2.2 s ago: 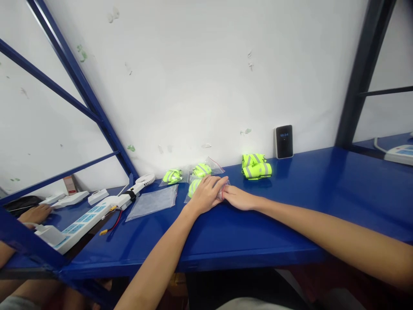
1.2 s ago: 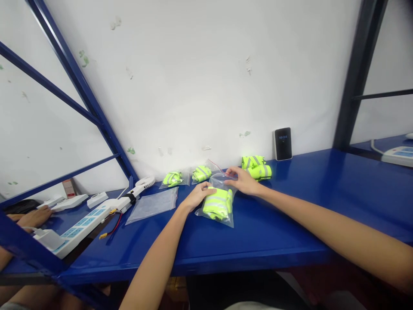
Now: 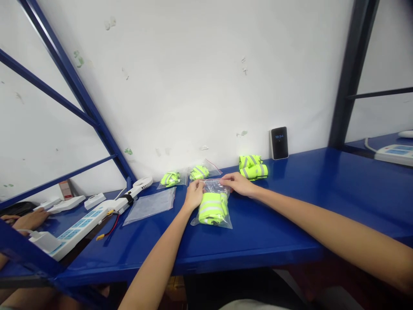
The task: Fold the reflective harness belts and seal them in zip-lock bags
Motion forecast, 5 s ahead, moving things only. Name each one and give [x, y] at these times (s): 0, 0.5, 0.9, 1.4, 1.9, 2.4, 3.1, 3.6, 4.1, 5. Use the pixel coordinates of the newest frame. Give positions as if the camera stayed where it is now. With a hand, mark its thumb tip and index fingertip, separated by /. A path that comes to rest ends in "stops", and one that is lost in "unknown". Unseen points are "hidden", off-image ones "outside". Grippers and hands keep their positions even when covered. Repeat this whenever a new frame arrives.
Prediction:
left hand: [204, 182]/[206, 187] [212, 184]/[212, 187] [211, 186]/[213, 188] [212, 186]/[212, 188] [211, 186]/[212, 187] [213, 187]/[213, 187] [214, 187]/[215, 187] [214, 186]/[214, 188] [211, 187]/[212, 189] [207, 188]/[208, 189]

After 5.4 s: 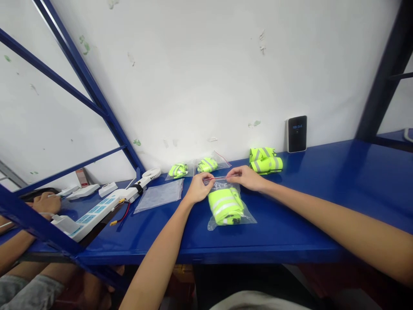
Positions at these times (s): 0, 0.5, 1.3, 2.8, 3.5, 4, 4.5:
zip-lock bag with folded yellow harness: [226, 204] [226, 205] [227, 207] [226, 208] [226, 210] [221, 208] [205, 198]
left hand: [215, 180]/[215, 182] [219, 180]/[220, 181] [221, 180]/[221, 181] [221, 185]/[222, 181] [224, 183]/[223, 188] [219, 183]/[207, 190] [176, 165]/[186, 171]
right hand: [227, 180]/[226, 181] [225, 180]/[225, 182] [225, 180]/[224, 182] [227, 181]/[226, 183] [225, 182]/[229, 185] [222, 185]/[230, 191] [203, 163]/[212, 171]

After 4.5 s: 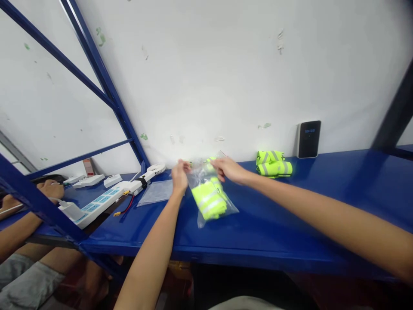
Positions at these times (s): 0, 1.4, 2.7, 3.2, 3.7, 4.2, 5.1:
zip-lock bag with folded yellow harness: [209, 196] [197, 159] stops
yellow reflective harness belt: [277, 169] [240, 193] [242, 190] [242, 195] [235, 193] [243, 202] [240, 203]
left hand: [182, 161]/[191, 168] [220, 178]/[221, 180] [229, 181]/[224, 162] [227, 194]/[233, 179] [222, 180]/[223, 172] [225, 175]/[234, 175] [222, 172]/[221, 167]
right hand: [210, 161]/[219, 170] [240, 191]/[242, 190] [244, 186]/[239, 174] [251, 195]/[241, 169] [250, 194]/[236, 174] [248, 192]/[236, 180] [250, 183]/[243, 161]

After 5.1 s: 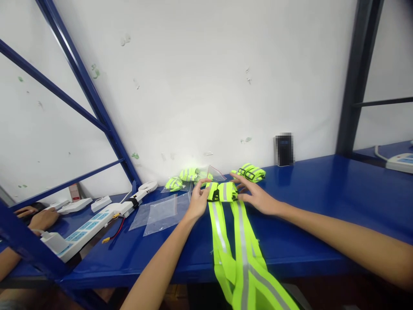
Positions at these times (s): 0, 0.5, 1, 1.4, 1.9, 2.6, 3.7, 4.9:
left hand: [211, 186]/[211, 182] [221, 196]/[223, 187] [216, 189]/[219, 188] [225, 198]/[227, 195] [223, 200]/[225, 200] [216, 198]/[223, 191] [225, 198]/[224, 186] [224, 198]/[226, 193]
right hand: [237, 195]/[230, 175] [234, 188]/[233, 189] [233, 199]/[227, 185] [232, 198]/[227, 193] [235, 196]/[227, 192] [231, 212]/[226, 183] [231, 199]/[228, 190] [233, 197]/[228, 178]

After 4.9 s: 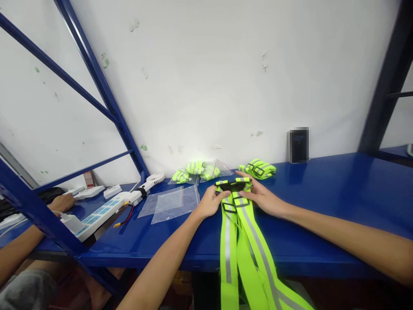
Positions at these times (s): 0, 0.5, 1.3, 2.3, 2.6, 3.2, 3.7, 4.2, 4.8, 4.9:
yellow reflective harness belt: [237, 214] [237, 216] [238, 214] [239, 208] [240, 210] [238, 212] [235, 205] [237, 203] [230, 209] [227, 210]
left hand: [231, 192]/[233, 188] [230, 193]/[231, 188] [228, 193]/[226, 181] [227, 186]/[223, 176] [231, 189]/[228, 180] [231, 190]/[231, 182] [226, 185]/[223, 175] [230, 187]/[227, 178] [228, 188]/[225, 181] [227, 188]/[226, 181]
right hand: [240, 192]/[235, 173] [242, 185]/[234, 184] [244, 184]/[236, 179] [241, 192]/[236, 176] [240, 194]/[234, 184] [240, 195]/[240, 167] [242, 180]/[235, 178] [238, 185]/[237, 188] [236, 198]/[231, 178] [236, 199]/[229, 178]

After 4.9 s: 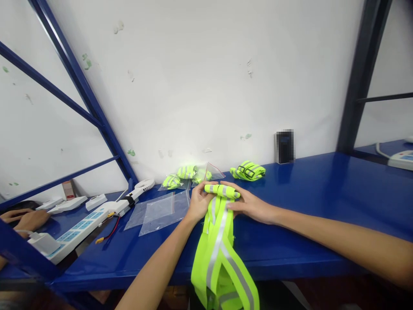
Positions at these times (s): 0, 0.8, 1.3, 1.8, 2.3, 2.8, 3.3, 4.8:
yellow reflective harness belt: [219, 215] [233, 215] [235, 217] [233, 211] [225, 200] [227, 201] [233, 204] [229, 206]
left hand: [219, 193]/[217, 186] [223, 197]/[220, 187] [224, 200]/[224, 192] [223, 194]/[219, 181] [215, 187]/[211, 181] [214, 186]/[215, 182] [225, 196]/[224, 185] [219, 190]/[225, 188]
right hand: [228, 204]/[221, 182] [234, 199]/[227, 184] [232, 188]/[223, 187] [234, 197]/[228, 176] [235, 184]/[232, 177] [229, 205]/[234, 203] [233, 196]/[232, 194] [231, 200]/[224, 192]

